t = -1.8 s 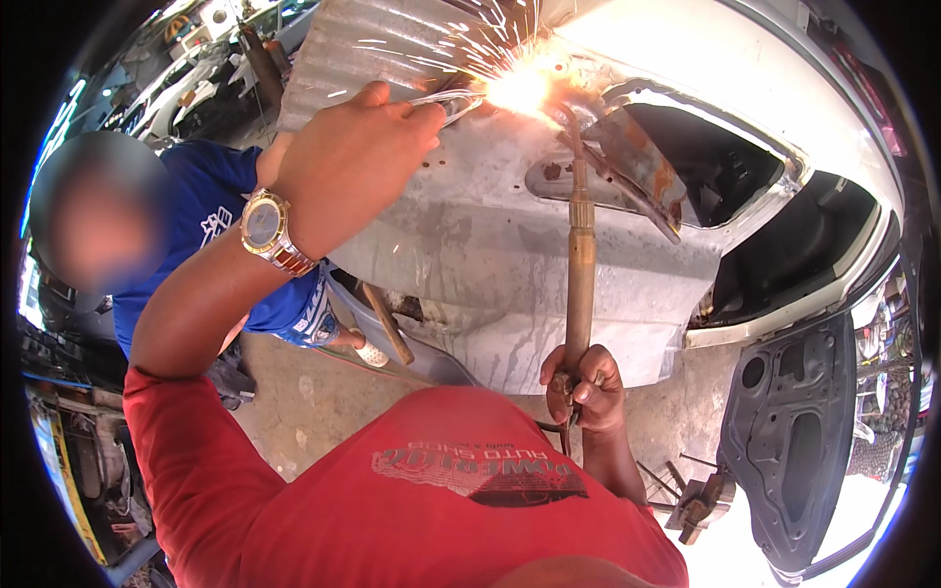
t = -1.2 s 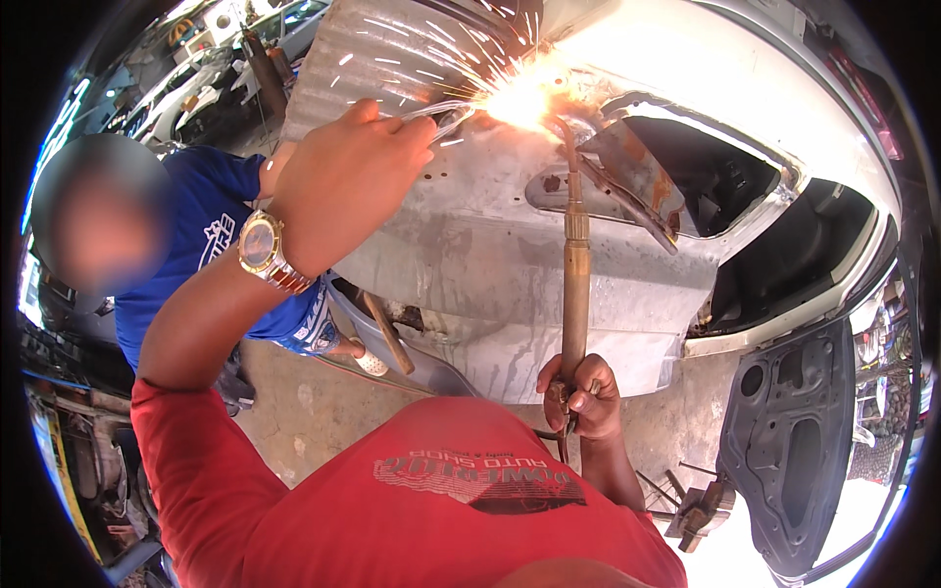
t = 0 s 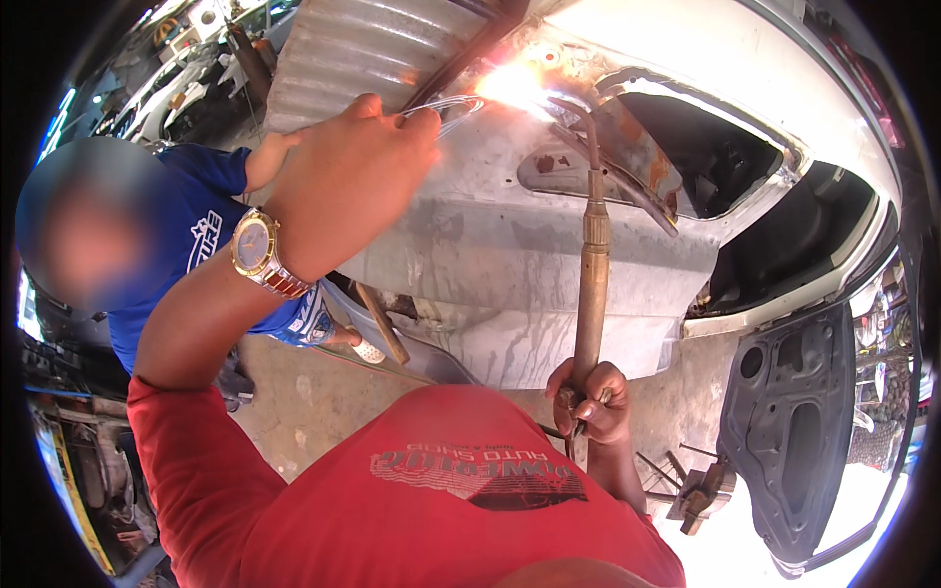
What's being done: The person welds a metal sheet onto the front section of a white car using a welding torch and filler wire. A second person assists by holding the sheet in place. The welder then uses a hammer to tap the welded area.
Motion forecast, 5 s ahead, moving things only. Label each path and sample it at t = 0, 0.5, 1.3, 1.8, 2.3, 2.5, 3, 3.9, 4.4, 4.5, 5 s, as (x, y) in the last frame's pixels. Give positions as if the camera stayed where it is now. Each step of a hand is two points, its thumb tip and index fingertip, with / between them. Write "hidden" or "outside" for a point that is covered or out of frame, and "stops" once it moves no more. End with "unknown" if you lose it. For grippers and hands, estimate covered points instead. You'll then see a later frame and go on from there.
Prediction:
brass welding torch: (594, 269) (586, 267) stops
looped filler wire: (445, 112) (445, 106) (447, 108) (447, 108) (447, 107) (447, 106) (444, 106) (603, 295) (613, 272) stops
left hand: (430, 162)/(417, 135) (420, 151)/(400, 139) (424, 154)/(402, 145) (424, 153)/(404, 142) (433, 157)/(415, 135) (434, 154)/(415, 134) (432, 156)/(412, 137) (568, 350)/(597, 269) (567, 347)/(610, 262) (566, 350)/(610, 260) (563, 352)/(604, 257)
right hand: (583, 407)/(591, 402) (577, 402)/(585, 397) (575, 398)/(584, 394) (573, 398)/(583, 394) (572, 396)/(580, 393) (571, 396)/(581, 392) (571, 395)/(578, 391) (545, 404)/(563, 403) stops

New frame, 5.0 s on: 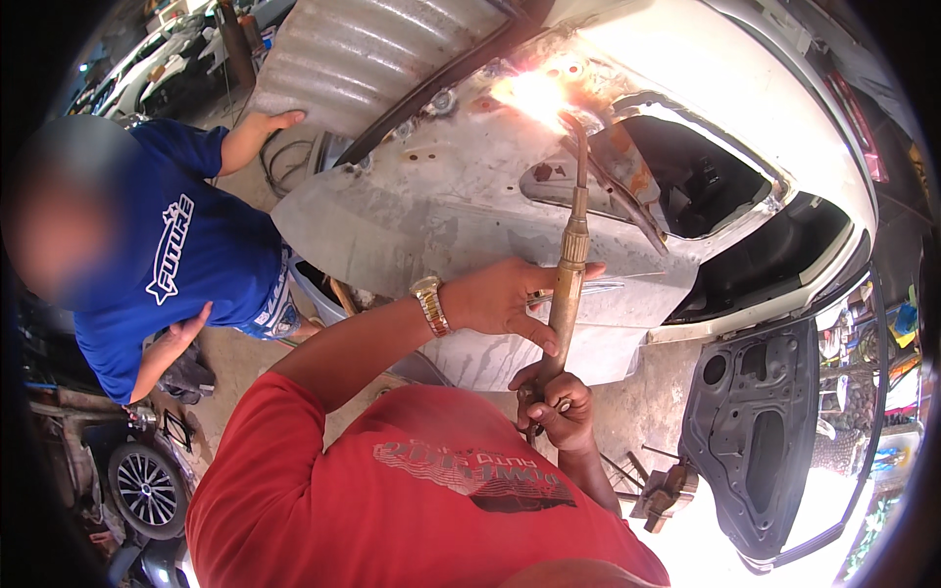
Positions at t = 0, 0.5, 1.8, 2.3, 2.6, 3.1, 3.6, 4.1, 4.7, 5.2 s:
left hand: (552, 361)/(594, 269) (551, 360)/(594, 270) (551, 355)/(593, 267) (553, 352)/(593, 264) (552, 352)/(592, 264) (554, 349)/(590, 260) stops

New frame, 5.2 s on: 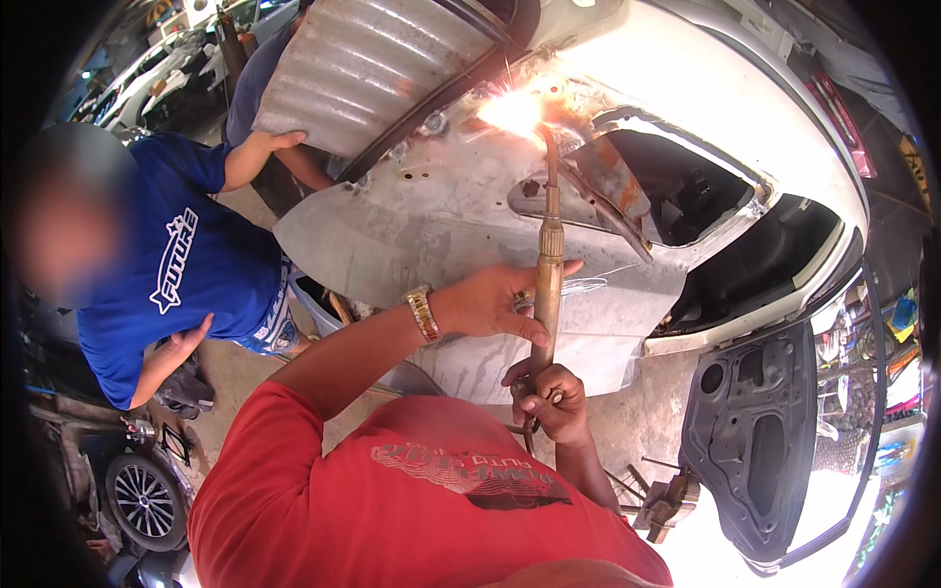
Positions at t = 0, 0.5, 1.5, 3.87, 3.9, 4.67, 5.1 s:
brass welding torch: (548, 276) (547, 276) (494, 362) outside outside (427, 545) (423, 553)
looped filler wire: (581, 285) (580, 284) (556, 372) outside outside outside outside
left hand: (543, 350)/(577, 265) (545, 346)/(575, 258) (541, 428)/(535, 352) outside outside (442, 533)/(442, 537) (438, 541)/(439, 543)
right hand: (522, 400)/(537, 398) (523, 396)/(538, 396) (553, 474)/(550, 470) (430, 540)/(394, 520) (437, 531)/(404, 511) (610, 487)/(615, 484) (558, 413)/(557, 371)

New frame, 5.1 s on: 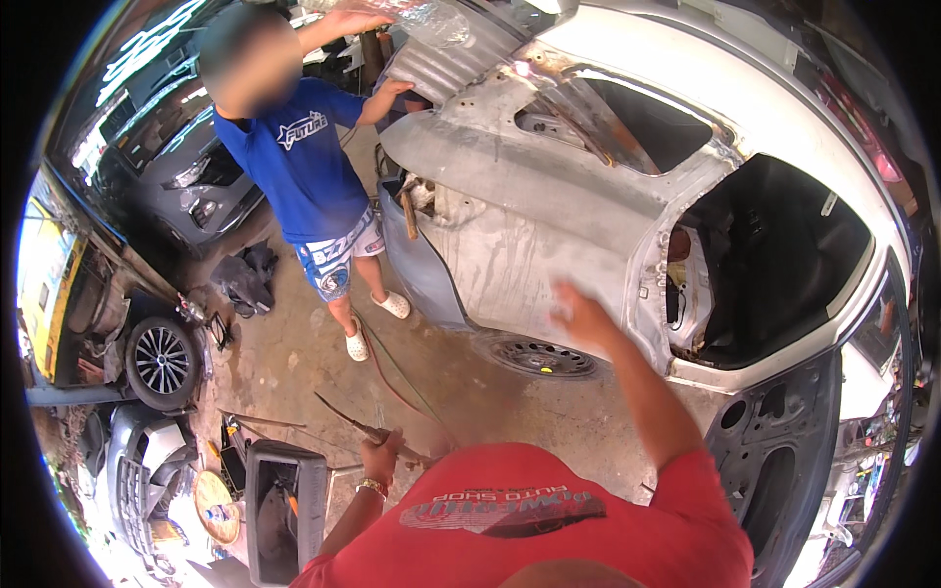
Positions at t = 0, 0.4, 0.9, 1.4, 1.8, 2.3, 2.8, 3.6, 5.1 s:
brass welding torch: (378, 437) (349, 425) (342, 407) (341, 413) (347, 417) (350, 424) stops
large clear plastic bottle: (423, 21) outside (442, 9) outside outside outside outside (511, 1) (490, 31)
left hand: (396, 430)/(397, 438) (373, 414)/(374, 423) (356, 401)/(357, 409) (359, 405)/(359, 413) (367, 409)/(366, 418) stops
right hand: (545, 324)/(556, 293) (405, 13)/outside outside (537, 5)/outside (540, 8)/outside (537, 6)/outside (537, 5)/outside (530, 2)/outside (508, 7)/outside

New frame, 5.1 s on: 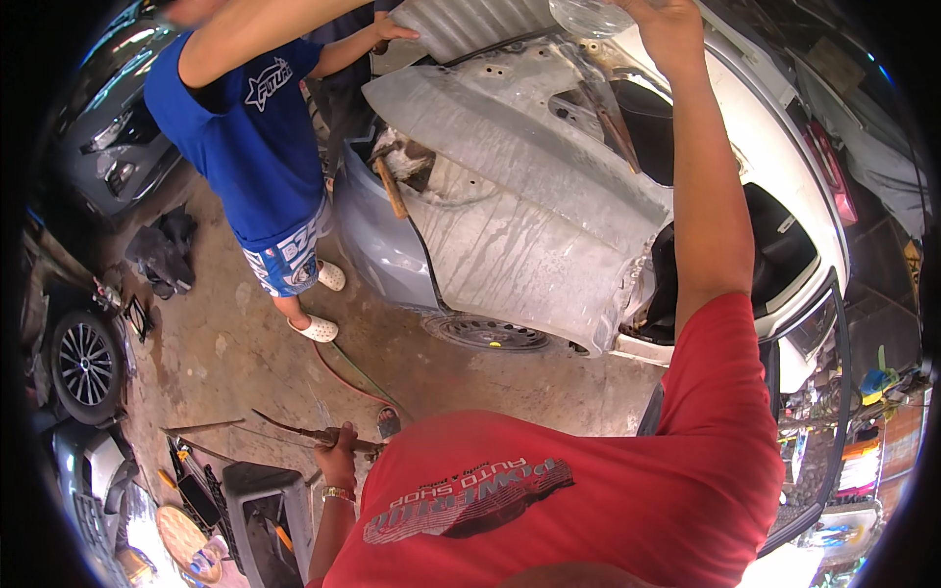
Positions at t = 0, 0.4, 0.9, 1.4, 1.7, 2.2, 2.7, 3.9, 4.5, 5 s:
brass welding torch: (328, 437) (329, 434) (328, 440) (332, 439) (330, 438) (336, 458) (337, 458) (331, 494) (281, 526) (341, 485)
looped filler wire: hidden hidden hidden hidden hidden hidden hidden (310, 470) (255, 572) outside
large clear plastic bottle: (595, 13) (588, 17) (576, 25) (582, 43) (134, 476) stops
rusty metal plate: (609, 118) (609, 118) (609, 118) (609, 118) (609, 118) (609, 103) (605, 97) hidden hidden hidden
left hand: (345, 424)/(346, 432) (347, 422)/(349, 431) (349, 427)/(349, 436) (352, 425)/(352, 433) (353, 422)/(353, 431) (358, 440)/(358, 449) (360, 443)/(359, 451) (340, 462)/(348, 466) (290, 562)/(279, 550) outside
right hand: outside outside outside (578, 28)/outside (627, 123)/(645, 93) (620, 151)/(617, 142) (628, 149)/(617, 133) (535, 397)/(526, 384) (381, 496)/(367, 481) (403, 461)/(395, 444)

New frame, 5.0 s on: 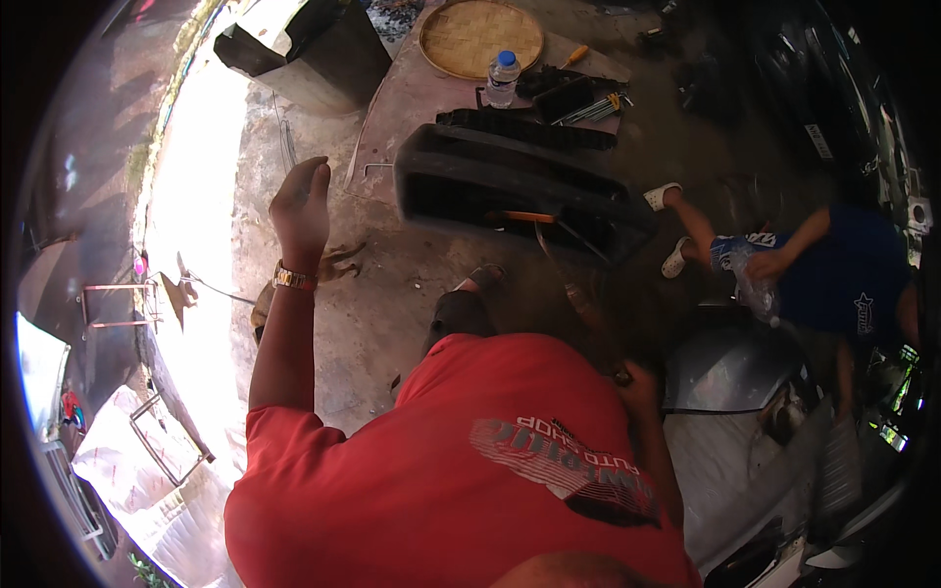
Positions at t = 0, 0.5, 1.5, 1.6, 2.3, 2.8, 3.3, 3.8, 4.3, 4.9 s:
brass welding torch: (585, 306) (599, 210) (588, 221) (588, 221) (588, 221) (588, 221) hidden hidden hidden hidden
looped filler wire: (288, 147) (382, 133) (655, 323) (670, 359) (625, 492) (642, 488) (719, 427) (776, 449) (799, 405) (796, 377)
left hand: (328, 166)/(325, 159) (415, 168)/(418, 156) (633, 341)/(662, 298) (648, 379)/(676, 342) (624, 489)/(629, 479) (633, 489)/(642, 481) (714, 413)/(721, 404) (758, 328)/(758, 323) (774, 280)/(772, 274) (769, 266)/(772, 261)
right hand: (602, 379)/(611, 369) (556, 271)/(568, 255) (623, 341)/(612, 306) (647, 365)/(637, 336) (625, 500)/(619, 488) (628, 496)/(640, 481) (717, 428)/(718, 414) (775, 444)/(775, 433) (799, 405)/(799, 393) (798, 371)/(791, 369)

